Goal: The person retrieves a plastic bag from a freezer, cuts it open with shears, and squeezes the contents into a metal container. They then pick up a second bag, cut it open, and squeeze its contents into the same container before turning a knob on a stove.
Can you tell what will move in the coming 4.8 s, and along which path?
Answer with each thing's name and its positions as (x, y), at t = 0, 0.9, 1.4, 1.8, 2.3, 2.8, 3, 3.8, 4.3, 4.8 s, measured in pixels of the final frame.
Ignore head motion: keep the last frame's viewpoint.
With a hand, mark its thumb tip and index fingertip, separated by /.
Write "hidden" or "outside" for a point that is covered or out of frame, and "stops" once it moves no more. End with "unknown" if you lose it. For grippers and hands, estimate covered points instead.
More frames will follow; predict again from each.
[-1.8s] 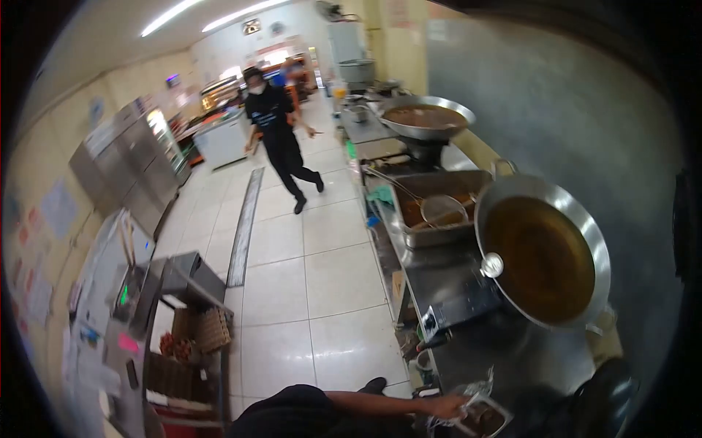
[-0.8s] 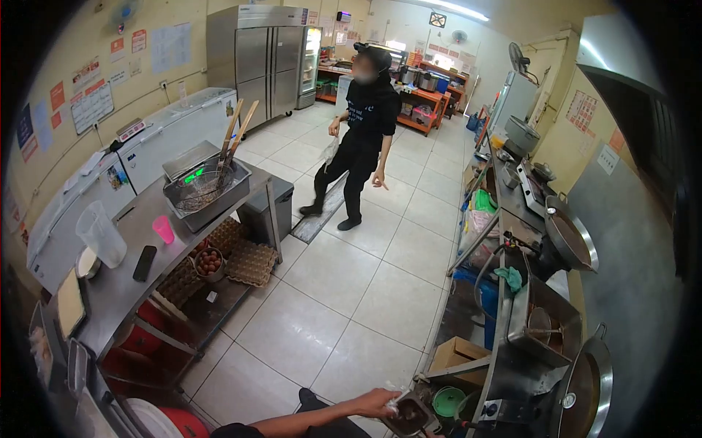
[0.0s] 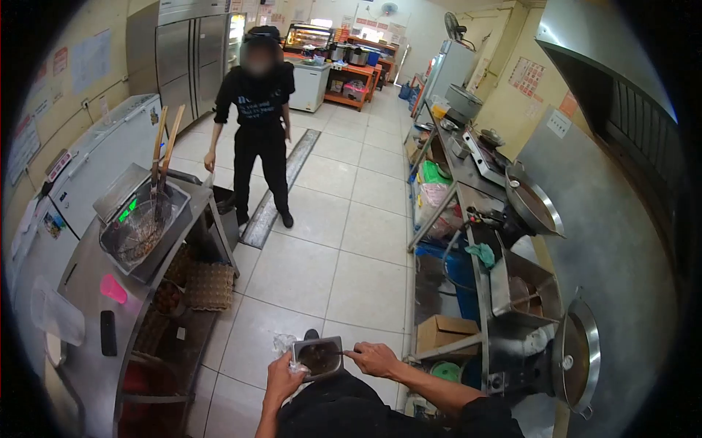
small rectangular metal container: (319, 358) (327, 248) (299, 251) (280, 245) (276, 216) (278, 212) (279, 220) (292, 215) (351, 214) (409, 221)
dark metal spoon: (333, 353) (336, 257) (300, 264) (287, 265) (283, 229) (284, 219) (283, 220) (302, 209) (357, 210) (412, 215)
small crumpled clear plastic bag: (287, 350) (307, 236) (290, 233) (275, 227) (268, 200) (269, 197) (275, 203) (276, 202) (337, 199) (392, 206)
left hand: (304, 369)/(300, 355) (312, 249)/(312, 242) (282, 240)/(293, 238) (268, 234)/(281, 232) (263, 210)/(274, 206) (265, 206)/(275, 202) (265, 212)/(276, 209) (276, 205)/(288, 204) (337, 202)/(348, 202) (396, 209)/(405, 210)
right hand: (356, 358)/(345, 352) (351, 268)/(346, 262) (300, 280)/(303, 274) (283, 277)/(285, 276) (281, 241)/(285, 238) (283, 232)/(288, 231) (277, 234)/(283, 231) (292, 217)/(300, 216) (356, 217)/(359, 219) (412, 220)/(415, 220)

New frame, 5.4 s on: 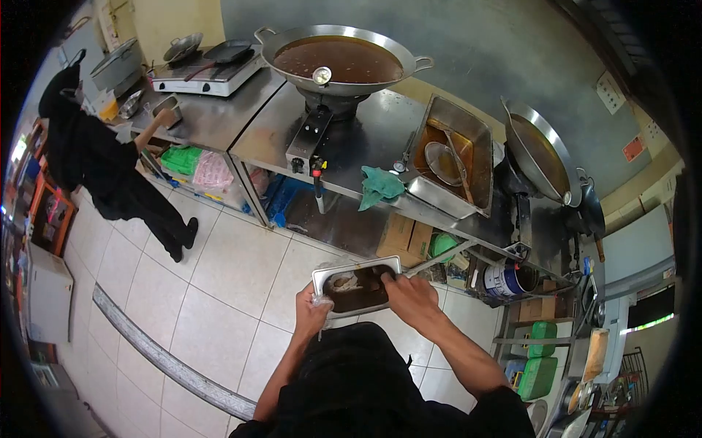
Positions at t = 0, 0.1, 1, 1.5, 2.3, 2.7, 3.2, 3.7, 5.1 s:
small rectangular metal container: (356, 287) (356, 276) (348, 231) (341, 215) (349, 220) (356, 227) (353, 238) (355, 241) (515, 337)
dark metal spoon: (383, 280) (371, 276) (362, 255) (331, 258) (351, 257) (346, 260) (358, 283) (349, 297) (437, 339)
small crumpled clear plastic bag: (321, 298) (323, 286) (314, 248) (300, 237) (322, 214) (327, 218) (320, 228) (319, 240) (488, 330)
left hand: (329, 303)/(332, 283) (329, 288)/(333, 269) (319, 250)/(324, 235) (309, 237)/(314, 220) (319, 237)/(326, 220) (329, 242)/(334, 225) (328, 254)/(321, 253) (324, 258)/(326, 250) (494, 334)/(495, 327)
right hand: (390, 293)/(386, 281) (382, 283)/(379, 272) (377, 238)/(375, 233) (344, 236)/(340, 221) (370, 244)/(370, 237) (376, 242)/(378, 237) (377, 273)/(369, 266) (367, 266)/(359, 267) (504, 365)/(506, 353)

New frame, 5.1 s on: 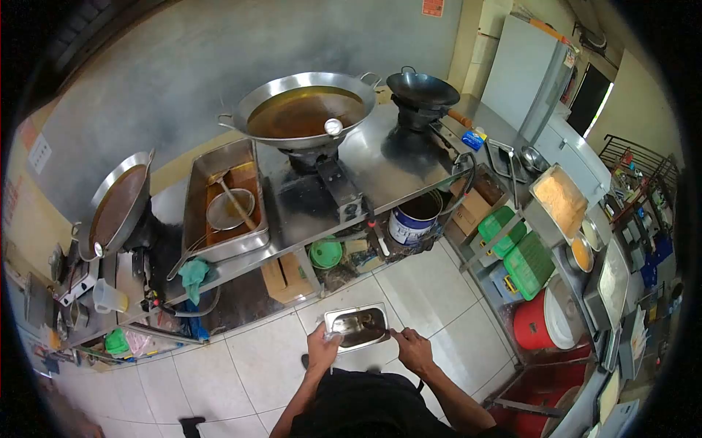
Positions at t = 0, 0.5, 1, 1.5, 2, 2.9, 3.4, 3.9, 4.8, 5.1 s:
small rectangular metal container: (356, 326) (407, 204) (404, 146) (415, 132) (415, 132) hidden hidden hidden hidden hidden
dark metal spoon: (381, 331) (413, 266) (393, 202) (393, 202) hidden hidden hidden hidden hidden hidden
small crumpled clear plastic bag: (329, 335) (384, 220) (398, 169) (406, 159) (408, 177) outside outside hidden hidden hidden
left hand: (339, 333)/(337, 325) (388, 219)/(388, 214) (395, 164)/(395, 162) (413, 162)/(412, 161) (412, 193)/(409, 193) outside outside unknown
right hand: (401, 344)/(391, 332) (437, 232)/(434, 230) (422, 151)/(421, 148) (431, 146)/(429, 149) (435, 150)/(433, 150) outside outside unknown

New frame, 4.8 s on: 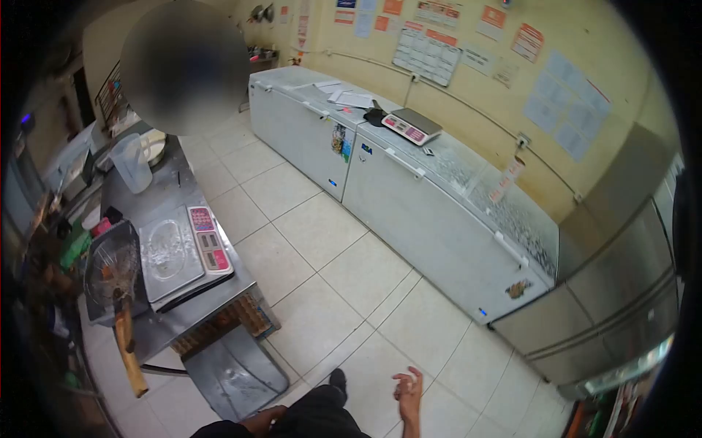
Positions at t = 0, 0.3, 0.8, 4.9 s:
left hand: (294, 417)/(292, 416) (319, 337)/(316, 339) (326, 249)/(324, 252) unknown
right hand: (403, 378)/(409, 371) (410, 293)/(405, 302) (390, 180)/(390, 185) unknown

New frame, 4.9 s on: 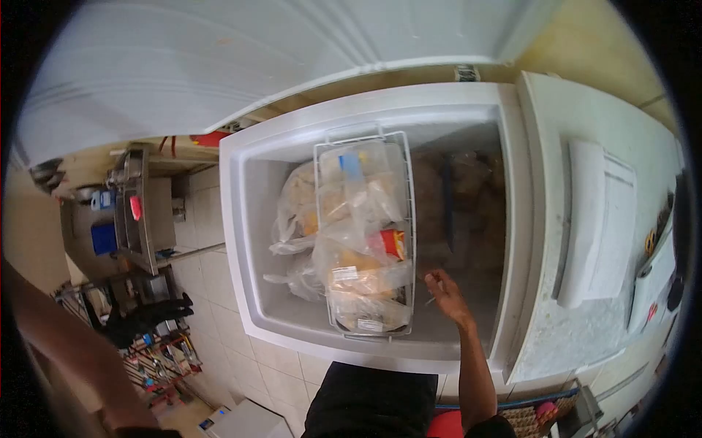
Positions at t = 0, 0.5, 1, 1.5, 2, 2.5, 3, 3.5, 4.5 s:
white wire basket of packaged food: (364, 235) (372, 233) (418, 239) (432, 236) (427, 240) stops
knotted translucent white plastic bag: (302, 279) (302, 279) (302, 279) (311, 271) (317, 286) (301, 281) (307, 271) stops

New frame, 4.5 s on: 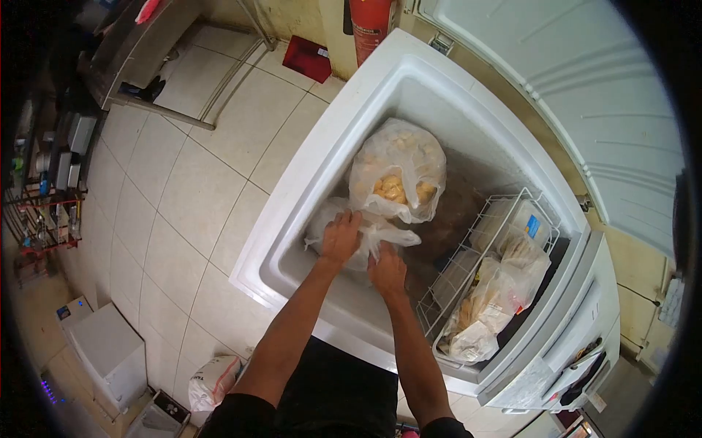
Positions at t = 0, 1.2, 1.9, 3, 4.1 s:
left hand: (353, 232)/(351, 218) (314, 272)/(324, 263) (362, 249)/(364, 230) (326, 263)/(331, 258) (340, 292)/(336, 286)
right hand: (372, 257)/(382, 247) (440, 236)/(441, 224) (390, 262)/(386, 246) (384, 274)/(376, 260) (365, 243)/(371, 238)

